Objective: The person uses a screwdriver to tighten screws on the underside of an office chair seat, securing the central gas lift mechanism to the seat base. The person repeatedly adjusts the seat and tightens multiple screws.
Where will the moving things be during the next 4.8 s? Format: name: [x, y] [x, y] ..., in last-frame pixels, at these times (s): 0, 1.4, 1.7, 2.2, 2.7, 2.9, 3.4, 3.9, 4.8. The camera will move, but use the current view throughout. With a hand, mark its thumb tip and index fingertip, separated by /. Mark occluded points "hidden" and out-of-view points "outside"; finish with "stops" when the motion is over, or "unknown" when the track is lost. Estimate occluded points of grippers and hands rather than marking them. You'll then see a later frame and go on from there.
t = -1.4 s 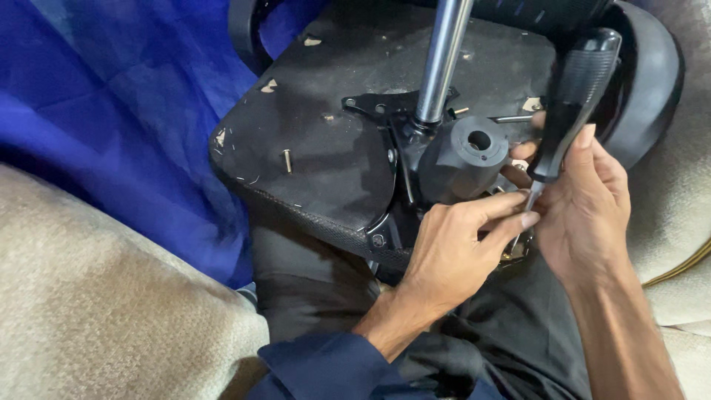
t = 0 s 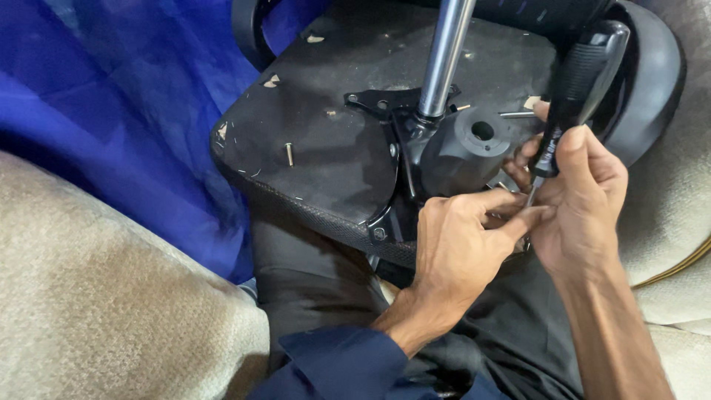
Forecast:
black-handled screwdriver: [561, 124] [550, 127] [556, 129] [545, 125] [540, 116] [532, 118] [541, 121] [549, 116] [548, 111]
left hand: [548, 208]/[528, 199] [536, 214]/[526, 192] [540, 215]/[527, 195] [534, 206]/[526, 191] [531, 197]/[525, 180] [521, 200]/[522, 191] [530, 203]/[524, 192] [489, 208]/[437, 180] [485, 172]/[429, 129]
right hand: [578, 125]/[539, 115] [596, 131]/[545, 122] [559, 139]/[532, 119] [573, 124]/[524, 121] [529, 137]/[520, 105] [537, 141]/[517, 116] [537, 144]/[520, 113] [549, 141]/[535, 105] [536, 130]/[527, 94]

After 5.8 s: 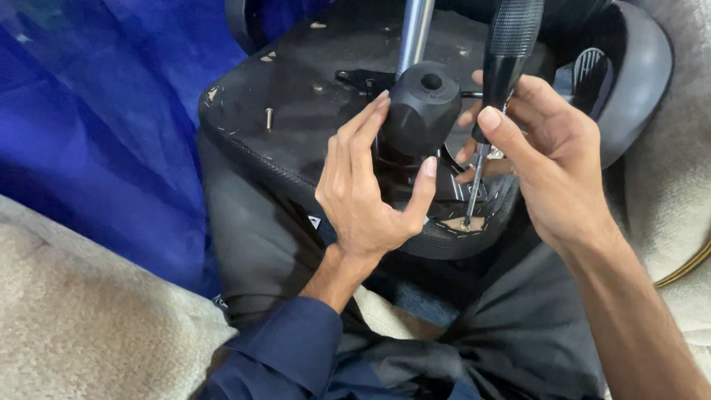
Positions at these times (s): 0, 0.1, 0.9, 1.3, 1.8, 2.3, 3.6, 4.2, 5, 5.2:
black-handled screwdriver: [497, 91] [498, 92] [500, 108] [509, 110] [502, 107] [509, 108] [479, 109] [503, 109] [510, 110] [501, 108]
left hand: [428, 158]/[382, 104] [426, 158]/[380, 107] [455, 161]/[421, 146] [483, 169]/[477, 145] [488, 178]/[489, 171] [493, 179]/[484, 181] [476, 180]/[493, 180] [484, 178]/[488, 171] [488, 187]/[478, 178] [478, 175]/[487, 172]
right hand: [486, 114]/[477, 77] [488, 113]/[479, 78] [491, 135]/[486, 94] [498, 137]/[491, 104] [514, 126]/[487, 100] [506, 123]/[496, 100] [495, 125]/[470, 107] [500, 126]/[488, 101] [509, 128]/[503, 88] [518, 117]/[485, 106]

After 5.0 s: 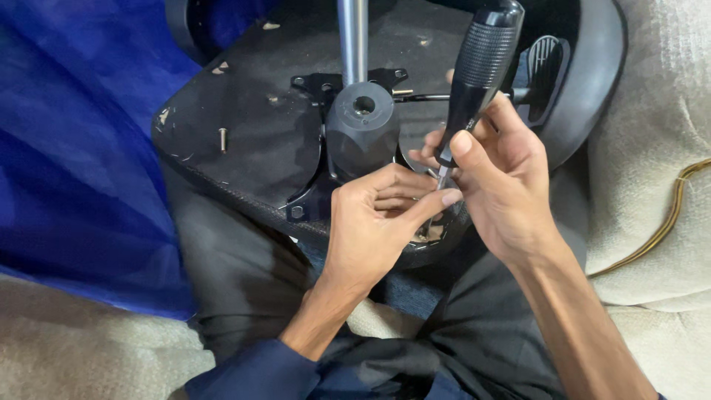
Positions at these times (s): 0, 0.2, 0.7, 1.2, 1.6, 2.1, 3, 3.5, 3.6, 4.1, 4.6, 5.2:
black-handled screwdriver: [463, 116] [454, 114] [467, 115] [447, 117] [447, 113] [433, 113] [444, 107] [436, 116] [439, 121] [442, 118] [435, 113] [437, 112]
left hand: [449, 196]/[440, 186] [438, 185]/[449, 178] [449, 192]/[447, 186] [439, 190]/[458, 179] [444, 192]/[449, 179] [437, 181]/[452, 176] [437, 184]/[443, 174] [435, 189]/[451, 184] [439, 193]/[450, 192] [449, 194]/[437, 191] [427, 184]/[441, 174] [427, 180]/[443, 170]
right hand: [461, 137]/[455, 92] [470, 124]/[438, 113] [453, 143]/[443, 123] [460, 134]/[446, 117] [457, 134]/[428, 110] [456, 120]/[414, 120] [432, 109]/[412, 84] [452, 120]/[412, 111] [456, 115]/[409, 114] [440, 124]/[431, 116] [484, 107]/[423, 100] [454, 122]/[428, 126]

